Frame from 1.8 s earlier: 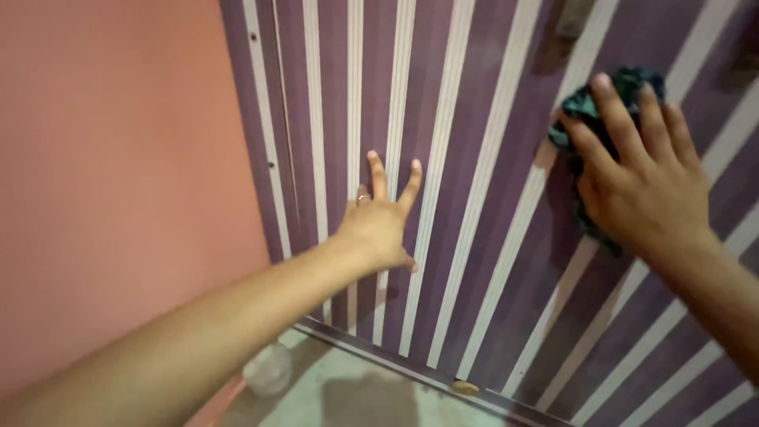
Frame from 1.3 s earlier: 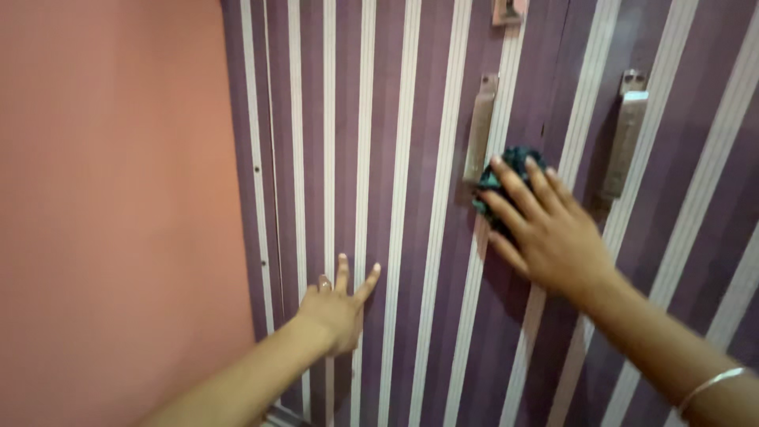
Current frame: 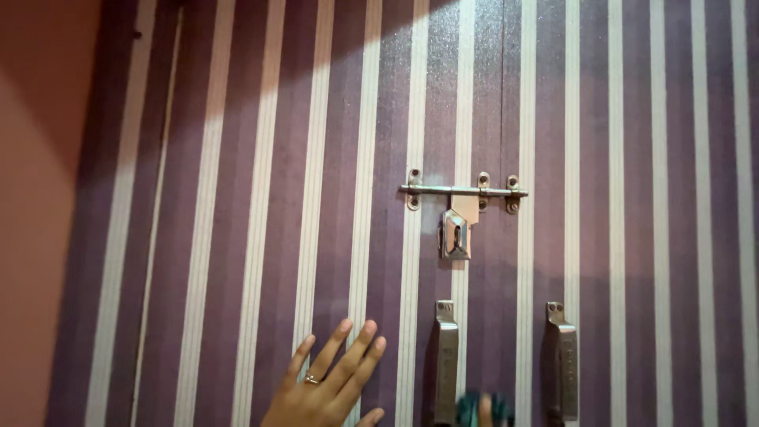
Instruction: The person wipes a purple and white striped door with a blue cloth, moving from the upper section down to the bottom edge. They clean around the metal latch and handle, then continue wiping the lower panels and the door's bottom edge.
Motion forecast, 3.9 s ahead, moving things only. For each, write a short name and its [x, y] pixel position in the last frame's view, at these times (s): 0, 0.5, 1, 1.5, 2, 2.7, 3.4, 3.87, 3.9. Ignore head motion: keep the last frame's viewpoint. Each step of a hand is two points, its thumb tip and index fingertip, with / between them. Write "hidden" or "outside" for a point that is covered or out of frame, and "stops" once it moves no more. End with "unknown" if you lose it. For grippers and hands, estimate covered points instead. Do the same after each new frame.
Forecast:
blue-green patterned cloth: [484, 410] [457, 354] [334, 307] [327, 292] [259, 318] [313, 289] [319, 244] [316, 257] [301, 254]
left hand: [384, 411]/[377, 345] [341, 388]/[325, 326] [252, 360]/[219, 306] [219, 370]/[208, 314] [226, 371]/[210, 318] [348, 337]/[329, 285] [345, 282]/[339, 247] [312, 282]/[322, 254] [310, 282]/[316, 254]
right hand: [471, 389]/[470, 364] [421, 373]/[422, 336] [302, 341]/[306, 297] [299, 337]/[301, 292] [242, 364]/[236, 312] [424, 328]/[396, 293] [426, 334]/[413, 293] [432, 331]/[414, 293] [431, 330]/[414, 293]

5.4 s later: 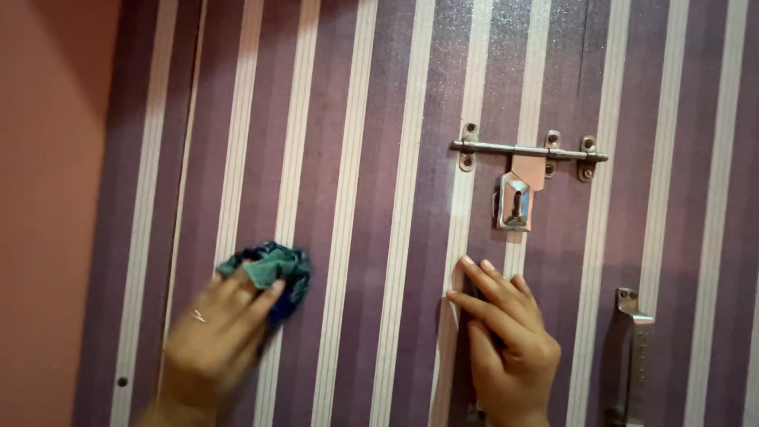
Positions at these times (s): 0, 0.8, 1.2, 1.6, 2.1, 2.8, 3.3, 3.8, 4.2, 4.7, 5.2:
blue-green patterned cloth: [268, 279] [92, 274] [156, 213] [251, 178] [350, 185] [448, 242] [483, 306] [540, 294] [540, 275] [515, 311] [506, 288]
left hand: [243, 299]/[255, 264] [115, 296]/[89, 253] [208, 261]/[165, 205] [283, 227]/[265, 179] [365, 237]/[365, 192] [438, 290]/[433, 241] [376, 217]/[352, 151] [374, 220]/[347, 150] [372, 221]/[342, 150] [369, 223]/[344, 155] [371, 226]/[345, 157]
right hand: [477, 313]/[455, 290] [477, 320]/[455, 298] [476, 323]/[453, 305] [476, 321]/[453, 308] [470, 324]/[450, 314] [440, 294]/[454, 233] [490, 311]/[474, 276] [515, 305]/[524, 276] [533, 279]/[530, 250] [516, 324]/[512, 288] [520, 314]/[488, 273]

